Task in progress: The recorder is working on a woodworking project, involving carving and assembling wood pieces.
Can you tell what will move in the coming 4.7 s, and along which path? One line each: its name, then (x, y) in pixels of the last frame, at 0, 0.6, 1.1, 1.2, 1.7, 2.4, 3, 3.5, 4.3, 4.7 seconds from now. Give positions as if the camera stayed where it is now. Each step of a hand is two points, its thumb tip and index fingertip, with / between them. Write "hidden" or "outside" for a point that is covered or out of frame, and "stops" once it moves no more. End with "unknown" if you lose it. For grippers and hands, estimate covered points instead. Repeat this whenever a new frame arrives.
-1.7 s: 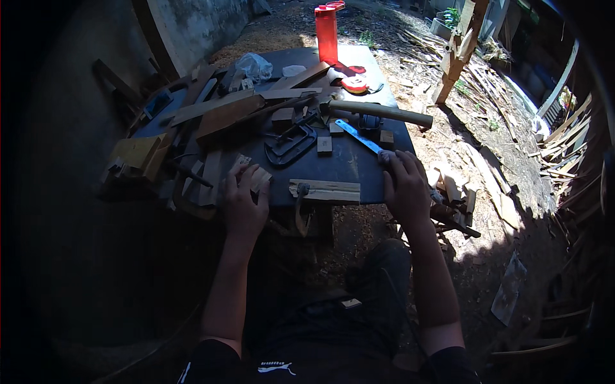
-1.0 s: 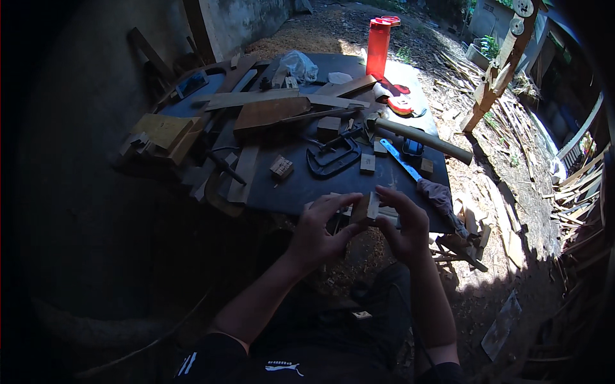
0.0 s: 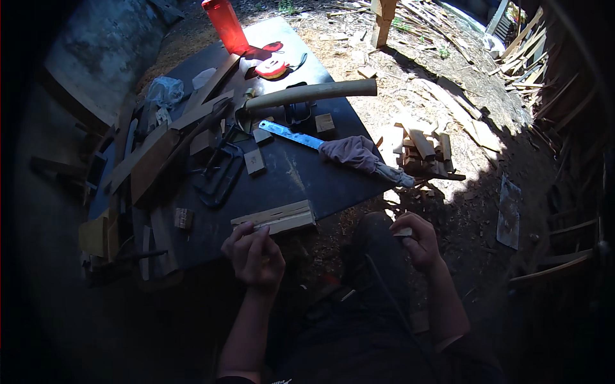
small pale wood block: (403, 232) (276, 180) (283, 195) (282, 194) (282, 154) (362, 164) (285, 167) stops
chunky grey-brown wood block: hidden hidden hidden hidden (87, 261) (87, 261) (87, 261) (87, 261) (97, 263) (143, 171)
left hand: (264, 234)/(265, 229) (269, 231)/(270, 224) (301, 273)/(300, 263) (300, 275)/(300, 264) (263, 254)/(264, 231) (231, 222)/(230, 250) (235, 377)/outside (122, 285)/(117, 299) (108, 262)/(102, 264) (158, 186)/(154, 161)
right hand: (405, 243)/(396, 230) (280, 189)/(264, 170) (296, 225)/(276, 201) (292, 221)/(274, 196) (294, 184)/(279, 150) (361, 184)/(362, 157) (330, 155)/(343, 159) (408, 117)/(414, 125) (418, 212)/(423, 211) (371, 214)/(376, 216)

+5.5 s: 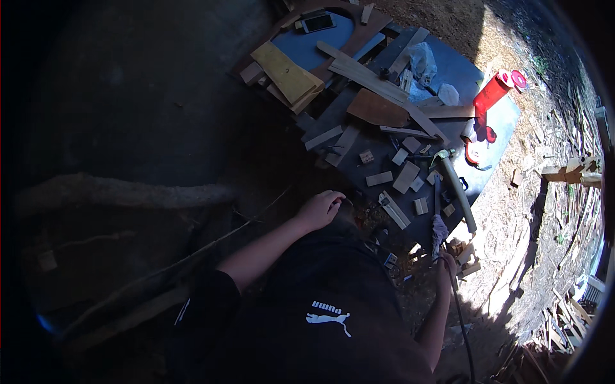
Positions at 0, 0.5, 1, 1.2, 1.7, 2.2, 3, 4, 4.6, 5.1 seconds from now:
yellow plywood board: (283, 72) (283, 72) (283, 72) (276, 64) (303, 64) (374, 104) (284, 84) (286, 92) (298, 105) (305, 99)
light yellow notched board: (306, 99) (306, 99) (306, 99) (306, 99) (306, 99) (306, 99) (306, 99) (306, 99) (306, 99) (316, 85)
square pinkish wood block: (251, 73) (251, 73) (251, 73) (251, 73) (251, 73) (253, 71) (258, 58) (303, 83) stops
left hand: (338, 205)/(343, 197) (277, 212)/(268, 209) (264, 201)/(263, 202) (263, 200)/(265, 201) (234, 158)/(238, 161) (255, 96)/(245, 79) (267, 84)/(271, 57) (269, 75)/(269, 65) (269, 88)/(274, 81) (273, 86)/(278, 69)
right hand: (441, 255)/(439, 255) (426, 202)/(426, 202) (303, 118)/(312, 91) (296, 99)/(309, 65) (320, 91)/(331, 85) (364, 166)/(389, 149) (301, 114)/(305, 91) (313, 136)/(332, 108) (339, 145)/(349, 146) (350, 132)/(358, 137)

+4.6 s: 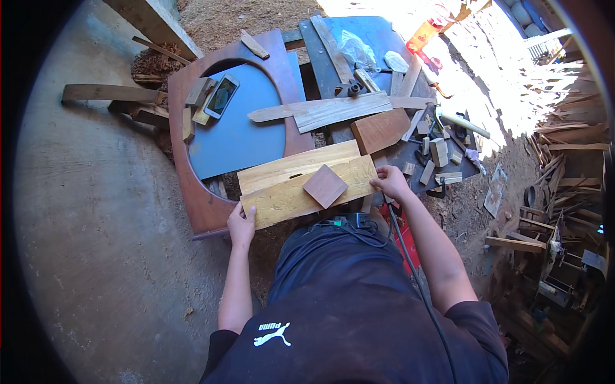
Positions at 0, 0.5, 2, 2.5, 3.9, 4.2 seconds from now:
yellow plywood board: (307, 192) (306, 182) (301, 181) (324, 173) stops
light yellow notched board: (298, 164) (297, 159) (289, 161) (313, 153) stops
thick brown tapered wood block: (381, 131) (381, 131) (375, 128) (259, 183) (249, 186) (253, 186)
chunky grey-brown wood block: (439, 152) (439, 152) (439, 152) (439, 152) (437, 149) (420, 141)
left hand: (253, 207)/(246, 197) (250, 202)/(233, 183) (257, 198)/(237, 182) (242, 184)/(251, 183) (233, 196)/(235, 194) (239, 193)/(241, 190)
right hand: (371, 181)/(373, 173) (366, 164)/(369, 159) (381, 125)/(382, 130) (272, 190)/(279, 171) (429, 159)/(439, 155) (418, 150)/(425, 146)

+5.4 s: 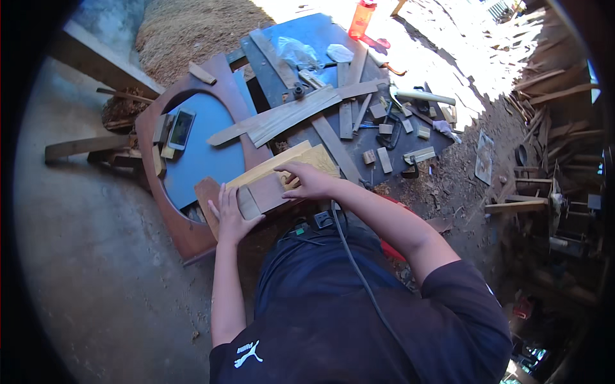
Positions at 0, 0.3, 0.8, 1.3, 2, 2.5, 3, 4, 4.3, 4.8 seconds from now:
brown wooden slat: (357, 63) (357, 63) (357, 63) (363, 60) (372, 35) (369, 48) (307, 129) (310, 158) (312, 166) (306, 172)
weathered grey wooden slat: (346, 119) (346, 119) (346, 119) (346, 119) (352, 115) (359, 109) (314, 178) (292, 183) (295, 160) (295, 160)
thin dark tapered wood strip: (362, 112) (362, 112) (362, 112) (362, 112) hidden hidden (335, 187) (337, 204) (330, 214) (300, 219)
left hand: (266, 221)/(242, 186) (263, 215)/(238, 180) (270, 217)/(244, 182) (278, 244)/(255, 214) (294, 249)/(272, 233) (317, 188)/(301, 176) (318, 204)/(313, 197) (300, 213)/(294, 208) (333, 211)/(330, 218) (308, 222)/(302, 225)
right hand: (293, 198)/(281, 169) (381, 161)/(385, 149) (376, 148)/(383, 136) (346, 79)/(361, 70) (359, 60)/(370, 56) (358, 63)/(359, 61) (309, 158)/(318, 143) (317, 181)/(317, 163) (311, 190)/(310, 178) (313, 195)/(319, 201)

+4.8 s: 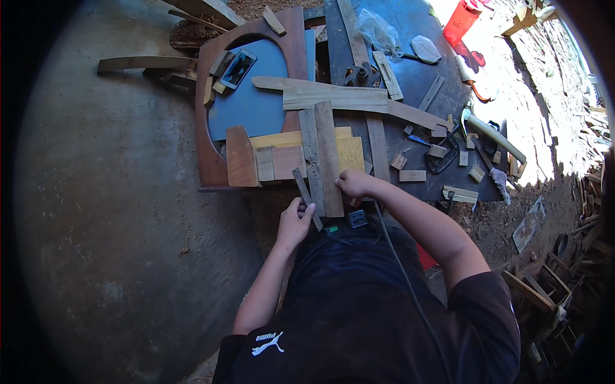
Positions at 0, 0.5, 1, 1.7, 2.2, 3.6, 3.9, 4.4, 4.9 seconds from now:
small flat rectangular wood piece: (412, 176) (412, 176) (411, 175) (351, 157) (319, 164) (319, 164) (319, 164) (319, 164) hidden
brown wooden slat: (329, 158) (327, 144) stops
thin dark tapered wood strip: (307, 199) (324, 163) (336, 179) stops
pair of long pale planks: (338, 98) (338, 98) (338, 98) (338, 98) (338, 98) (341, 96) (358, 96) (365, 110) (298, 151)
short grey wooden stick: (358, 187) (358, 187) (358, 187) (358, 187) (358, 187) (361, 169) (360, 174) (359, 186) (357, 200)
left hand: (314, 204)/(310, 204) (319, 180)/(311, 170) (322, 189)/(325, 177) (310, 192)/(310, 178) (311, 194)/(305, 182) (354, 187)/(354, 178) (363, 183)/(363, 174) (366, 185)/(364, 182) (348, 218)/(342, 204)
right hand: (334, 180)/(338, 188) (346, 170)/(354, 175) (420, 178)/(419, 167) (364, 165)/(357, 151) (354, 159)/(346, 151) (382, 115)/(375, 96) (400, 131)/(401, 111) (423, 158)/(428, 136) (359, 162)/(351, 144)

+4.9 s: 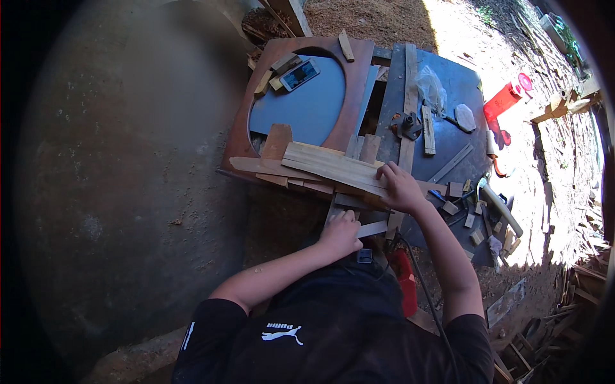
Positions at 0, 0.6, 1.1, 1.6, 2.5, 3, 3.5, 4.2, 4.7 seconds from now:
thin dark tapered wood strip: (356, 203) (356, 203) (356, 203) (356, 203) (363, 206) (361, 207) (333, 192) (278, 177) (269, 175)
pair of long pale planks: (332, 169) (332, 169) (310, 176) (304, 176) (304, 176) (304, 176) (304, 176) (304, 174) (312, 177)
short grey wooden stick: (371, 229) (289, 180) (286, 169) (315, 179) (346, 209) (270, 155) (273, 156) (269, 161) (265, 155)
left hand: (356, 244)/(354, 229) (279, 192)/(278, 178) (274, 178)/(274, 165) (303, 191)/(306, 176) (327, 216)/(331, 203) (271, 168)/(263, 161) (274, 169)/(265, 160) (276, 174)/(266, 164) (270, 169)/(260, 160)
right hand: (383, 197)/(382, 178) (382, 195)/(383, 175) (338, 197)/(338, 173) (363, 184)/(368, 168) (375, 220)/(375, 212) (375, 215)/(371, 203) (336, 200)/(337, 187) (293, 182)/(296, 176) (422, 180)/(424, 177)

